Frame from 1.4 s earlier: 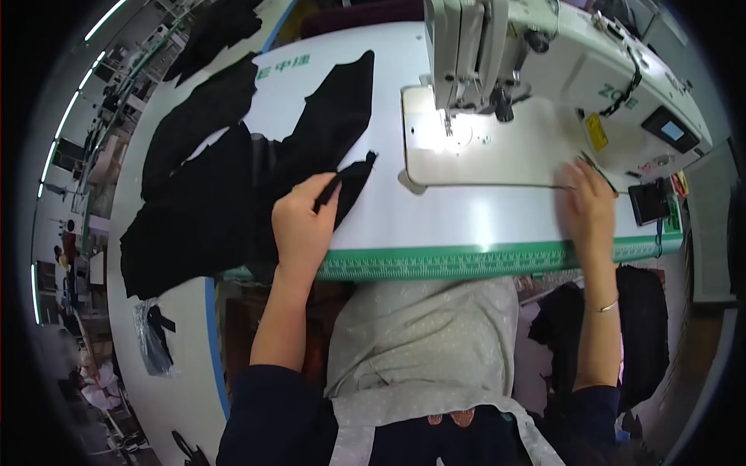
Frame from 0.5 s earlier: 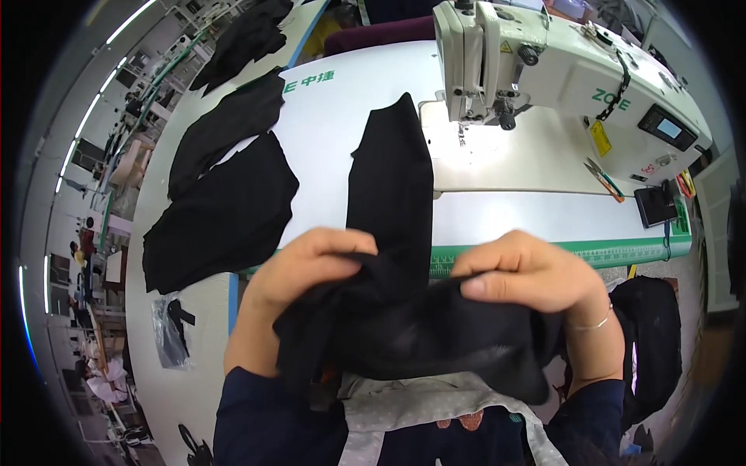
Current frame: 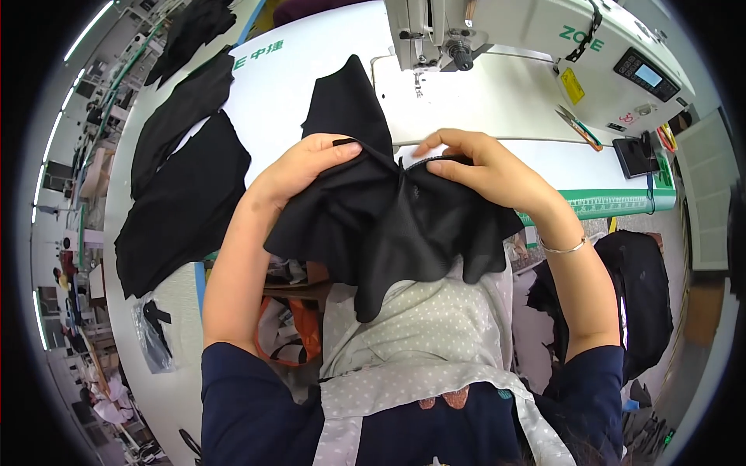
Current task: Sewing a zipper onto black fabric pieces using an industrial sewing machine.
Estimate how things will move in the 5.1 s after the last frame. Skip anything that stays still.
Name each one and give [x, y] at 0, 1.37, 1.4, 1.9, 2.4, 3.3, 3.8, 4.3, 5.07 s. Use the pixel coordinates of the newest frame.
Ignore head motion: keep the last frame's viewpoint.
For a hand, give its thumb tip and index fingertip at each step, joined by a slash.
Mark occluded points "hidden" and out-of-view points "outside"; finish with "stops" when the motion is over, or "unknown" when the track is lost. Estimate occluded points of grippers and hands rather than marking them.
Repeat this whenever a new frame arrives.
black fabric piece with sewn-in zipper: [385, 204] [366, 320] [366, 321] [386, 287] [351, 267] [360, 234] [399, 252] [420, 246] [574, 330]
left hand: [359, 147]/[369, 160] [367, 312]/[358, 301] [366, 312]/[356, 301] [377, 322]/[372, 311] [278, 255]/[272, 252] [283, 278]/[282, 289] [406, 394]/[426, 355] [427, 163]/[417, 114] [450, 260]/[407, 232]
right hand: [432, 167]/[422, 159] [400, 312]/[386, 265] [393, 321]/[380, 273] [413, 321]/[424, 302] [422, 253]/[429, 238] [463, 231]/[478, 222] [469, 227]/[456, 199] [509, 221]/[539, 180] [621, 337]/[623, 331]

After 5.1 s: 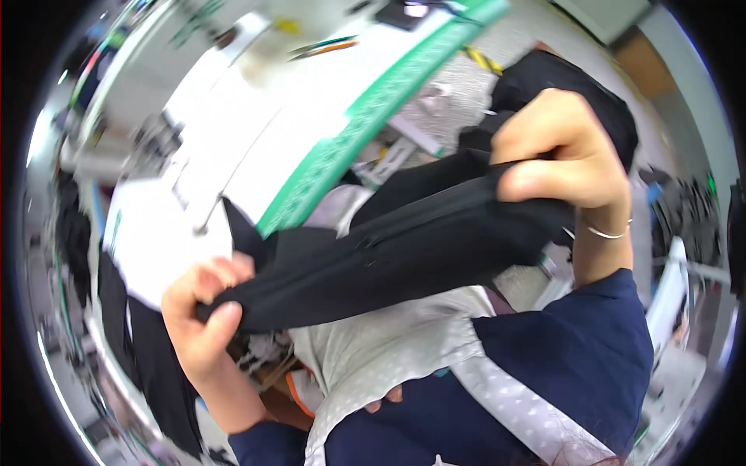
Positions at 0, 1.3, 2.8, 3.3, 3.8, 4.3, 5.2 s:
black fabric piece with sewn-in zipper: [390, 256] [538, 182] [541, 178] [544, 176] [465, 237] [456, 241] [452, 240]
left hand: [224, 304]/[197, 307] [415, 177]/[424, 159] [366, 268]/[374, 258] [390, 255]/[400, 240] [478, 237]/[467, 220] [468, 223]/[460, 222] [456, 213]/[453, 215]
right hand: [487, 200]/[494, 185] [623, 190]/[621, 189] [578, 154]/[582, 155] [561, 177]/[563, 174] [477, 207]/[484, 216] [465, 210]/[469, 225] [470, 226]/[463, 223]

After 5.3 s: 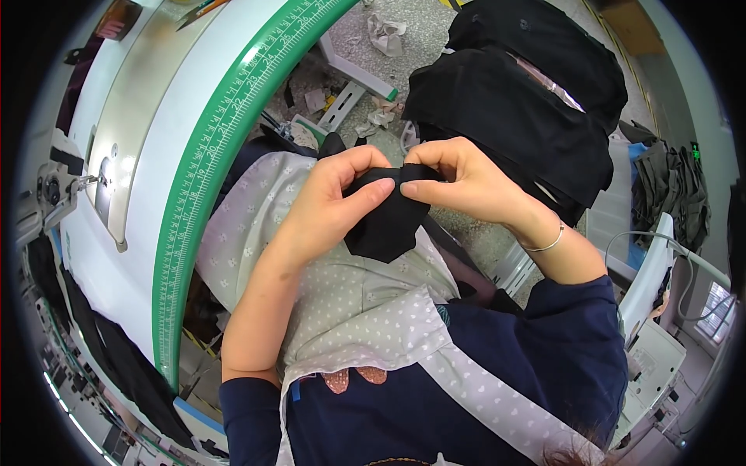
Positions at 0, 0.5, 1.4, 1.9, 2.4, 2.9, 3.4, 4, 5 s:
black fabric piece with sewn-in zipper: [387, 221] [388, 224] [388, 225] [390, 223] [383, 227] [384, 227] [394, 225] [374, 145] [338, 198]
left hand: [390, 187]/[388, 188] [406, 199]/[396, 192] [411, 206]/[394, 195] [416, 203]/[400, 194] [394, 214]/[389, 200] [395, 209]/[390, 196] [395, 206]/[387, 191] [313, 175]/[308, 158] [257, 223]/[275, 194]
right hand: [409, 201]/[401, 193] [406, 183]/[414, 187] [394, 162]/[405, 183] [395, 171]/[415, 192] [404, 202]/[406, 199] [411, 204]/[405, 194] [414, 197]/[414, 180] [488, 169]/[484, 144] [457, 202]/[439, 191]

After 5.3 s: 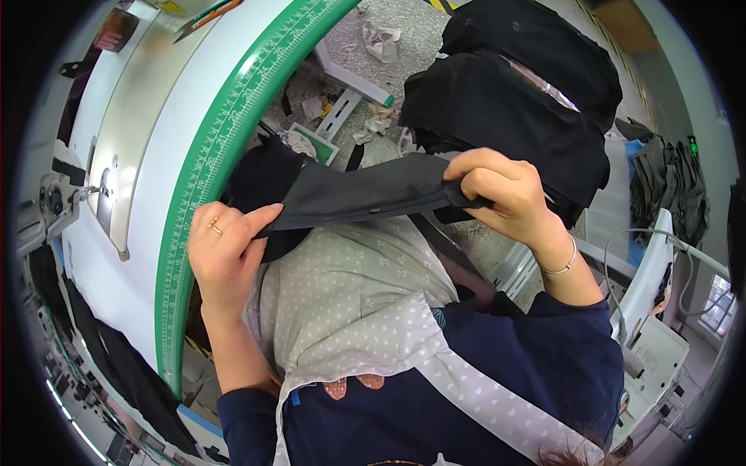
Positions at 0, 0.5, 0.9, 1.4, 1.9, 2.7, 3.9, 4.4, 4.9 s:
black fabric piece with sewn-in zipper: [350, 192] [384, 202] [412, 202] [435, 175] [534, 148] [390, 157] stops
plain black fabric panel: [134, 375] [134, 375] [134, 375] [134, 375] [134, 375] [134, 375] [124, 398] [106, 374] [111, 366]
left hand: [257, 237]/[273, 207] [342, 254]/[343, 206] [380, 216]/[412, 184] [343, 187]/[357, 164] [472, 60]/[469, 44] [261, 306]/[261, 291] [109, 385]/[102, 369] [196, 293]/[189, 295] [152, 327]/[126, 320]
right hand: [460, 199]/[467, 189] [464, 203]/[478, 213] [454, 211]/[460, 213] [513, 209]/[528, 200] [617, 161]/[614, 169] [620, 132]/[631, 129] [185, 174]/[172, 185] [182, 260]/[156, 229] [217, 197]/[211, 196]

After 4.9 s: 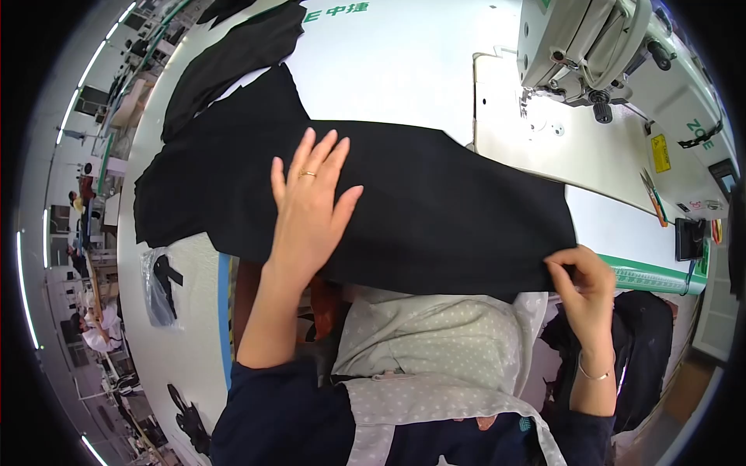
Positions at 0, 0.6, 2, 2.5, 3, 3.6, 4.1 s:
plain black fabric panel: [396, 210] [517, 208] [511, 214] [509, 166] [510, 160] [503, 159] [543, 181]
black zipper: hidden hidden hidden hidden hidden [140, 245] [420, 151]
left hand: [358, 191]/[350, 144] [546, 222]/[561, 186] [330, 156]/[321, 125] [449, 141]/[455, 89] [201, 249]/[200, 241] [138, 247]/[146, 242] [382, 100]/[415, 111]
right hand: [555, 267]/[557, 263] [556, 238]/[598, 184] [559, 229]/[589, 171] [587, 182]/[601, 138] [604, 199]/[600, 180] [606, 194]/[601, 175] [476, 226]/[449, 224]

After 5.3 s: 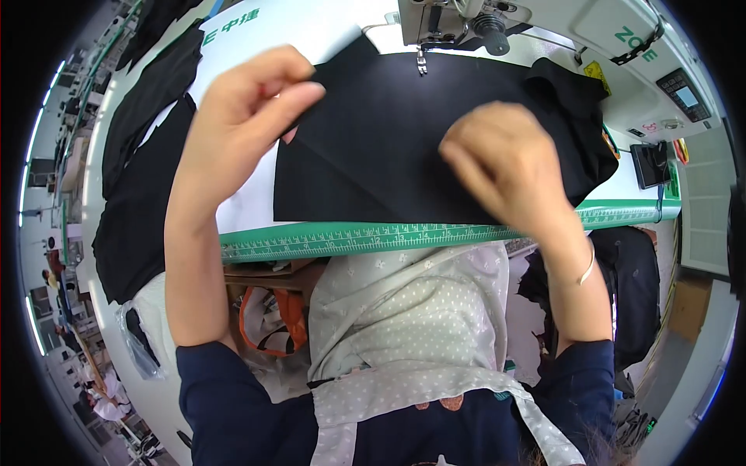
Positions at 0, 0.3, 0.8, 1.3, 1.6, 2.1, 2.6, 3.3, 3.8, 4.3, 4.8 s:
plain black fabric panel: [437, 140] [455, 158] [471, 173] [464, 173] [462, 177] [463, 177] [467, 177] [467, 178] [462, 175] [465, 174] [467, 179]
black zipper: [291, 135] [286, 133] [326, 119] [365, 107] [365, 109] [356, 112] [382, 112] [360, 112] [311, 87] [294, 94] [343, 119]
left hand: [317, 96]/[317, 99] [375, 141]/[370, 134] [386, 120]/[371, 120] [361, 58]/[360, 94] [353, 62]/[360, 89] [347, 60]/[354, 86] [374, 99]/[369, 95] [376, 95]/[366, 98] [266, 49]/[260, 13] [315, 101]/[317, 89] [394, 103]/[385, 96]
right hand: [446, 161]/[450, 155] [487, 172]/[487, 116] [478, 144]/[483, 125] [436, 125]/[437, 119] [440, 128]/[433, 113] [441, 126]/[436, 117] [436, 128]/[437, 120] [442, 125]/[442, 118] stops

